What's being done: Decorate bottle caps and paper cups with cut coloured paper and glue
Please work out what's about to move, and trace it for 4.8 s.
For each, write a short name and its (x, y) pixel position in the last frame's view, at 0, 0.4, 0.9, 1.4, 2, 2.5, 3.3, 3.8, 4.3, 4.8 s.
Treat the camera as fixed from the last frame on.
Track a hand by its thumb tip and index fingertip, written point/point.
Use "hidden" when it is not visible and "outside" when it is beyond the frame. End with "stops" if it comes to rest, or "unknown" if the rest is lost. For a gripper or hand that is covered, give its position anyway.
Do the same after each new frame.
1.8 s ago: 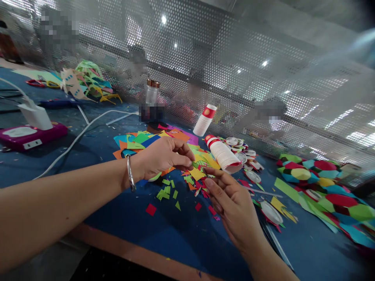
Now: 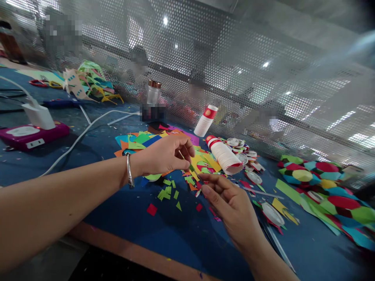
left hand: (191, 167)/(192, 156) (192, 169)/(194, 159) (192, 169)/(193, 160) (191, 168)/(192, 160) (191, 167)/(191, 161) (191, 169)/(192, 163) (188, 183)/(187, 178) (188, 186)/(191, 181) (191, 189)/(195, 183) (190, 189)/(190, 180)
right hand: (202, 184)/(198, 177) (202, 184)/(198, 177) (202, 184)/(197, 178) (202, 184)/(198, 177) (202, 184)/(198, 177) (201, 185)/(197, 179) (208, 181)/(205, 172) stops

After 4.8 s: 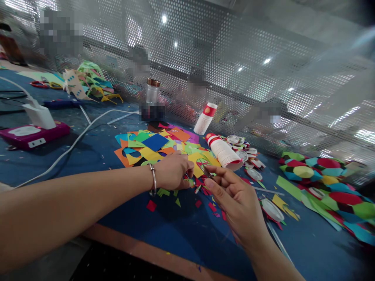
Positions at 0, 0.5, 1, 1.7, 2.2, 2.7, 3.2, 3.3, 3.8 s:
small dark-handled scissors: (210, 175) (210, 174) (210, 174) (210, 174) (217, 169) (216, 167) (216, 167) (216, 168) (213, 166)
left hand: (190, 186)/(190, 177) (185, 184)/(189, 184) (183, 187)/(192, 183) (187, 186)/(190, 186) (199, 175)/(198, 169) (204, 176)/(200, 170) (204, 172)/(200, 166) (203, 170)/(200, 164) (201, 168)/(200, 164)
right hand: (207, 177)/(204, 168) (205, 177)/(204, 168) (206, 177)/(204, 169) (206, 176)/(204, 168) (213, 171)/(213, 163) (214, 172)/(214, 163) (213, 172)/(215, 163) (214, 171)/(215, 163) (211, 173)/(214, 163)

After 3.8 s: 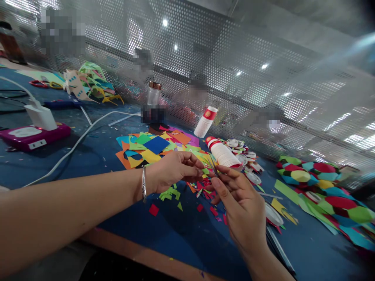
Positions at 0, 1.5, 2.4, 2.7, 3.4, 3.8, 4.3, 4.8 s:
small green paper piece: (206, 172) (210, 179) (207, 173) stops
left hand: (203, 173)/(202, 168) (214, 182)/(210, 178) (206, 173)/(203, 170) (208, 171)/(204, 170) stops

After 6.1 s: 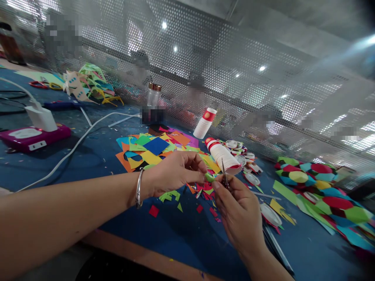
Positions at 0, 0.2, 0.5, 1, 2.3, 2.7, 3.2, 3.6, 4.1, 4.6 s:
small dark-handled scissors: (226, 178) (222, 178) (208, 180) (203, 184) (203, 184) (203, 184) (203, 185) (202, 185) (202, 185) (205, 181)
small green paper piece: (209, 177) (203, 167) (196, 166) (195, 169) (194, 170) (195, 171) (195, 172) (195, 172) (194, 173) hidden
left hand: (209, 181)/(204, 172) (202, 170)/(198, 163) (195, 168)/(194, 156) (194, 172)/(196, 159) (195, 172)/(194, 160) (195, 172)/(193, 160) (195, 174)/(193, 163) (194, 174)/(193, 164) (194, 175)/(193, 164) (183, 176)/(188, 176)
right hand: (214, 181)/(213, 180) (212, 179)/(210, 180) (206, 180)/(201, 185) (201, 187)/(200, 198) (203, 186)/(200, 200) (202, 186)/(201, 201) (202, 186)/(198, 199) (202, 186)/(200, 200) (201, 188)/(199, 201) (204, 183)/(203, 194)

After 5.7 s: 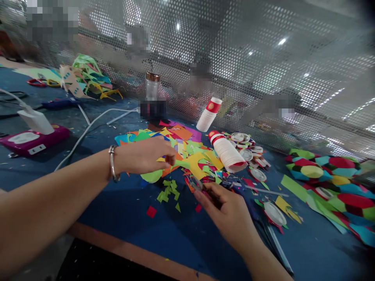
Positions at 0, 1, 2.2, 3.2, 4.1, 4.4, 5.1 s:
small dark-handled scissors: (202, 190) (200, 200) (203, 208) stops
round cap covered in green paper: (152, 176) (153, 174) (170, 142) (173, 134) (179, 144) (184, 151) (184, 157)
blue hot glue gun: (248, 205) (248, 205) (248, 205) (296, 194) (267, 161) (250, 162) hidden
left hand: (171, 166)/(172, 168) (155, 182)/(153, 169) (168, 136)/(164, 142) (166, 136)/(164, 137) (172, 144)/(174, 145) (177, 152)/(178, 153) (180, 158)/(182, 158)
right hand: (196, 192)/(197, 196) (196, 201)/(198, 197) (247, 197)/(247, 191) (270, 197)/(274, 200) (261, 176)/(257, 178) (233, 175)/(230, 184) unknown

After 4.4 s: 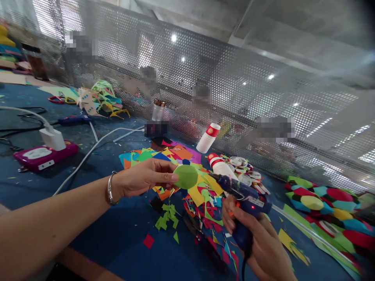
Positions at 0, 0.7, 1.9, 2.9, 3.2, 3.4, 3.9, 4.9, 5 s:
round cap covered in green paper: (186, 176) (185, 182) (185, 185) (181, 171) (180, 170) stops
blue hot glue gun: (246, 200) hidden (236, 208) (234, 206) (233, 207) (226, 204) (219, 212) stops
left hand: (180, 178)/(180, 179) (182, 184)/(184, 184) (182, 189)/(184, 186) (177, 174)/(176, 176) (177, 174)/(175, 176) (175, 171)/(176, 172) (174, 171)/(174, 171) stops

